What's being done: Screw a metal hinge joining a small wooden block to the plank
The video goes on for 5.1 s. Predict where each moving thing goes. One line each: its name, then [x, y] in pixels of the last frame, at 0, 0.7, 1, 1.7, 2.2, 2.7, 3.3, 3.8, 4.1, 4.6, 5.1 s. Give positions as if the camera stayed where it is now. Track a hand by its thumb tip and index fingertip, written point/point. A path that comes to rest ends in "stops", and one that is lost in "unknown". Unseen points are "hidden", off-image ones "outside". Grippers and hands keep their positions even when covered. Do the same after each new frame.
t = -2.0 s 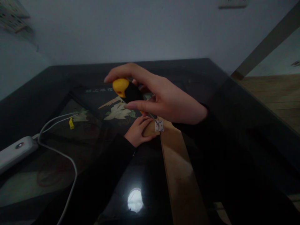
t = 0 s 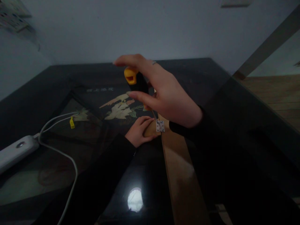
yellow and black screwdriver: [142, 88] [144, 91] [144, 94] [143, 92] [130, 118] [133, 105] [137, 104] [137, 110] [138, 114] stops
right hand: [133, 94]/[117, 73] [135, 95]/[123, 80] [137, 94]/[115, 85] [132, 98]/[121, 77] [122, 108]/[111, 96] [129, 105]/[105, 94] [121, 105]/[107, 91] unknown

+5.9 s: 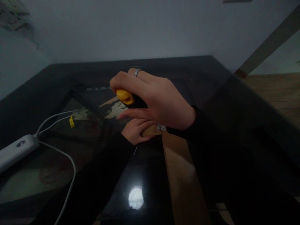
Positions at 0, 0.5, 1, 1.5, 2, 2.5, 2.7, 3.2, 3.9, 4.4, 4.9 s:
yellow and black screwdriver: [138, 105] [142, 97] [147, 88] [152, 78] [171, 69] [177, 67] [185, 61] [202, 71] [196, 69] [192, 75] [186, 80]
small metal screw: [135, 150] [135, 150] [135, 150] [135, 150] [135, 150] [138, 150] [140, 149] [158, 125] [157, 125] stops
left hand: [151, 135]/[156, 122] [151, 135]/[156, 122] [152, 134]/[157, 121] [153, 136]/[156, 120] [139, 134]/[141, 126] [134, 152]/[134, 154] [136, 151]/[135, 152] [157, 125]/[157, 125] [157, 127]/[158, 127] [157, 128]/[157, 126] [158, 127]/[155, 125]

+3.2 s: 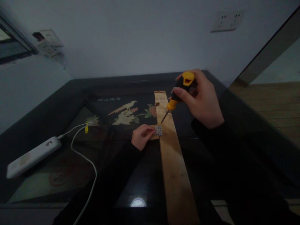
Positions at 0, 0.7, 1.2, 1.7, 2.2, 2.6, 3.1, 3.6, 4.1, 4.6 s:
yellow and black screwdriver: [178, 95] [173, 95] [169, 99] [166, 102] [164, 104] [147, 108] [147, 107] [148, 107] stops
small metal screw: [156, 130] [155, 130] [155, 131] [155, 132] [155, 132] [156, 133] [150, 128] stops
left hand: [155, 130]/[155, 131] [154, 132]/[156, 132] [155, 133]/[155, 131] [156, 133]/[154, 130] [156, 132]/[154, 130] [157, 133]/[154, 130] [157, 136]/[155, 126] [155, 141]/[156, 125] [151, 140]/[154, 127] [151, 140]/[155, 128]
right hand: [172, 90]/[177, 81] [168, 92]/[173, 83] [163, 97]/[168, 87] [159, 99]/[165, 91] [156, 103]/[161, 92] [134, 108]/[134, 94] [140, 105]/[134, 95] [139, 104]/[133, 95] [139, 106]/[134, 95] [139, 103]/[134, 90]

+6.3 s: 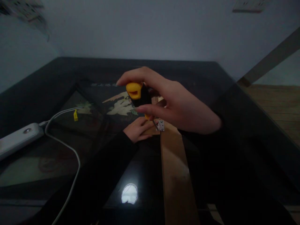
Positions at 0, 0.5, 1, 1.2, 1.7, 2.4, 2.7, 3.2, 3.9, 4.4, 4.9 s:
yellow and black screwdriver: [143, 104] [137, 106] [142, 103] [144, 102] [142, 106] [146, 106] [146, 107] [140, 112] [139, 109] [139, 109] [143, 106]
right hand: [140, 107]/[115, 88] [131, 109]/[109, 91] [135, 102]/[121, 85] [132, 103]/[125, 81] [130, 107]/[119, 90] [131, 106]/[121, 91] [134, 101]/[117, 94] [129, 106]/[109, 99] [117, 112]/[111, 94] [119, 111]/[108, 102] [127, 107]/[112, 99]

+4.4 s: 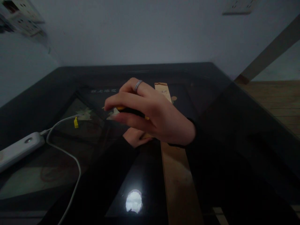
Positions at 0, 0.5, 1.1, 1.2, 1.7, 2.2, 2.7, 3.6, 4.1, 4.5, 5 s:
yellow and black screwdriver: [135, 113] [138, 110] [139, 111] [141, 109] [144, 106] [144, 107] [152, 95] [234, 124] [226, 127] stops
left hand: [151, 138]/[152, 127] [150, 139]/[153, 127] [149, 138]/[155, 131] [149, 138]/[155, 131] [149, 138]/[156, 132] [149, 138]/[156, 133] [149, 137]/[157, 132] [154, 142]/[165, 140] [158, 148]/[169, 148] [158, 149]/[169, 150] [159, 149]/[171, 150]
right hand: [114, 116]/[104, 108] [121, 112]/[107, 105] [124, 112]/[111, 101] [123, 112]/[116, 98] [122, 108]/[121, 94] [135, 109]/[118, 89] [138, 98]/[132, 68] [248, 125]/[252, 125] [226, 134]/[227, 128] [224, 135]/[224, 127] [220, 134]/[224, 123]

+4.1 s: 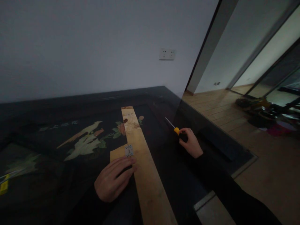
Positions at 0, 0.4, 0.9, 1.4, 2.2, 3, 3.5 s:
long wooden plank: [144, 166] [144, 166] [144, 166] [144, 166] [148, 163] [165, 148] [169, 144]
small wooden block: [119, 154] [119, 154] [119, 154] [119, 154] [124, 155] [143, 142] [147, 138]
small metal hinge: [129, 151] [129, 151] [129, 151] [129, 151] [133, 148] [150, 137] [154, 133]
left hand: [128, 173]/[138, 169] [128, 174]/[139, 170] [129, 174]/[140, 170] [125, 187]/[130, 175] [141, 182]/[137, 165] [167, 159]/[158, 147] [171, 155]/[162, 143]
right hand: [181, 139]/[180, 133] [181, 140]/[178, 134] [178, 140]/[177, 130] [176, 153]/[174, 142] [154, 180]/[150, 160] [173, 157]/[167, 146] [175, 152]/[170, 142]

